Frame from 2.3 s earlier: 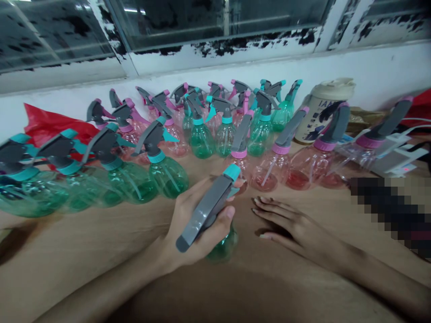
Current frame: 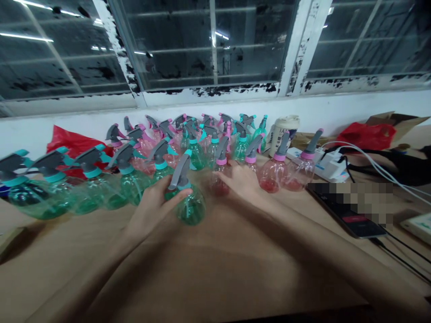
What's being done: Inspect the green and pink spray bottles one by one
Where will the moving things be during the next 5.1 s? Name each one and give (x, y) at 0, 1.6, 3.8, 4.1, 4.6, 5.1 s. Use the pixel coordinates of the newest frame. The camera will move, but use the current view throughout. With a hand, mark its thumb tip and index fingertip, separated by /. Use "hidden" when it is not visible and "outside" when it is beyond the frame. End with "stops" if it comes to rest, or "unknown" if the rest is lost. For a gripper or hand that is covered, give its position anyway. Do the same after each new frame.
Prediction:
green spray bottle: (188, 196) (194, 176) (195, 169) stops
pink spray bottle: (220, 170) (230, 195) (226, 208) (224, 205) stops
left hand: (191, 190)/(185, 183) (194, 170)/(192, 168) (231, 206)/(245, 196) (228, 203)/(238, 196) (230, 204)/(244, 191) (231, 203)/(247, 188)
right hand: (216, 171)/(227, 165) (227, 201)/(234, 188) (241, 223)/(234, 213) (241, 223)/(233, 212) (242, 220)/(240, 212) (242, 221)/(244, 215)

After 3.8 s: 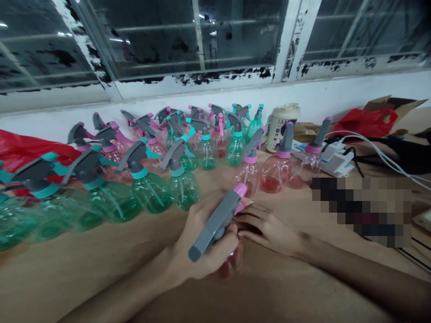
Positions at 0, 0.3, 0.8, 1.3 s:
left hand: (232, 229)/(249, 216) (226, 223)/(240, 214) (230, 225)/(247, 208) (231, 224)/(251, 202)
right hand: (242, 235)/(233, 222) (242, 234)/(232, 221) (243, 231)/(240, 220) (243, 232)/(244, 223)

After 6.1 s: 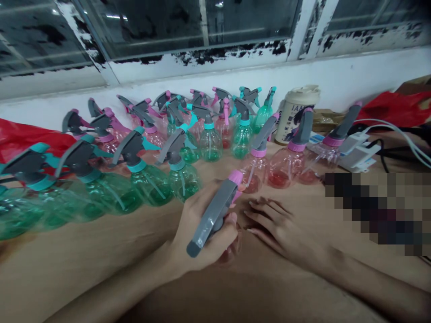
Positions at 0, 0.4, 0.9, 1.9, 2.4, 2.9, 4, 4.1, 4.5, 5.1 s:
pink spray bottle: hidden (223, 226) (219, 229) (220, 228) (221, 228) (221, 227) (222, 241) (224, 235) (224, 208) (220, 174)
right hand: (254, 230)/(246, 213) (256, 231)/(247, 213) (256, 233)/(246, 214) (255, 231)/(247, 209) (255, 235)/(248, 208) (254, 235)/(248, 209) (238, 268)/(238, 210) (227, 278)/(231, 209) (221, 232)/(230, 199) (220, 189)/(230, 170)

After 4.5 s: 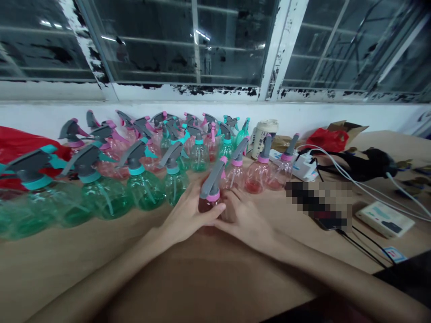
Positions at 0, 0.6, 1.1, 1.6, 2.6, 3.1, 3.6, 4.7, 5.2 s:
pink spray bottle: (212, 199) (209, 179) (207, 174) stops
pink spray bottle: (236, 170) (236, 170) (236, 170) (236, 170) (243, 190) (244, 212) (232, 215) (239, 197) (237, 198)
left hand: (222, 205)/(218, 175) (200, 189)/(202, 191) (209, 201)/(209, 205) (216, 213)/(217, 191) (227, 202)/(224, 188) (261, 199)/(255, 170) (236, 200)/(242, 193) (241, 187)/(244, 189) (240, 188)/(240, 192)
right hand: (209, 222)/(216, 198) (208, 192)/(217, 177) (212, 187)/(216, 168) (243, 172)/(245, 159) (239, 203)/(248, 183) (229, 243)/(238, 203) (252, 230)/(246, 205) (240, 205)/(238, 203) (252, 209)/(248, 207)

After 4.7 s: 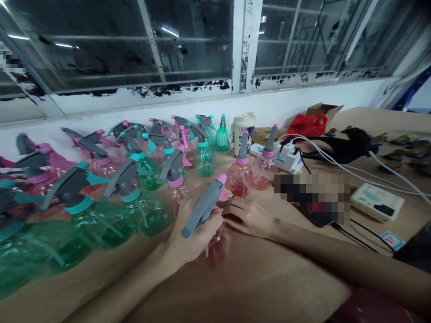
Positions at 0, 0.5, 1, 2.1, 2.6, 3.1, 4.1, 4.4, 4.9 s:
right hand: (224, 222)/(223, 217) (239, 222)/(236, 219) (244, 223)/(238, 221) (247, 215)/(239, 213) (248, 213)/(240, 210) (247, 212)/(242, 211) (249, 210)/(247, 207) stops

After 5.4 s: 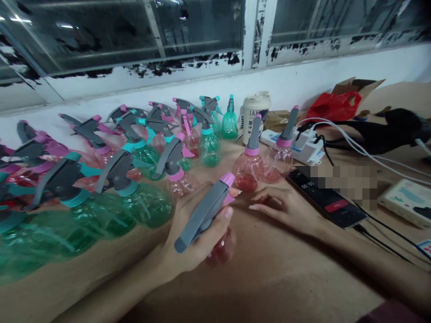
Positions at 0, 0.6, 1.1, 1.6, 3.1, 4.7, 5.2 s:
pink spray bottle: (214, 226) (212, 229) (216, 226) hidden (216, 173) stops
pink spray bottle: (249, 162) (249, 162) (249, 162) (249, 162) (249, 162) (248, 164) (266, 198)
left hand: (228, 210)/(238, 204) (224, 213)/(230, 213) (227, 209)/(237, 202) unknown
right hand: (255, 208)/(253, 204) (255, 210)/(252, 205) (255, 215)/(252, 208) (241, 269)/(237, 213) (209, 184)/(223, 164) (246, 165)/(252, 154) (257, 207)/(265, 180)

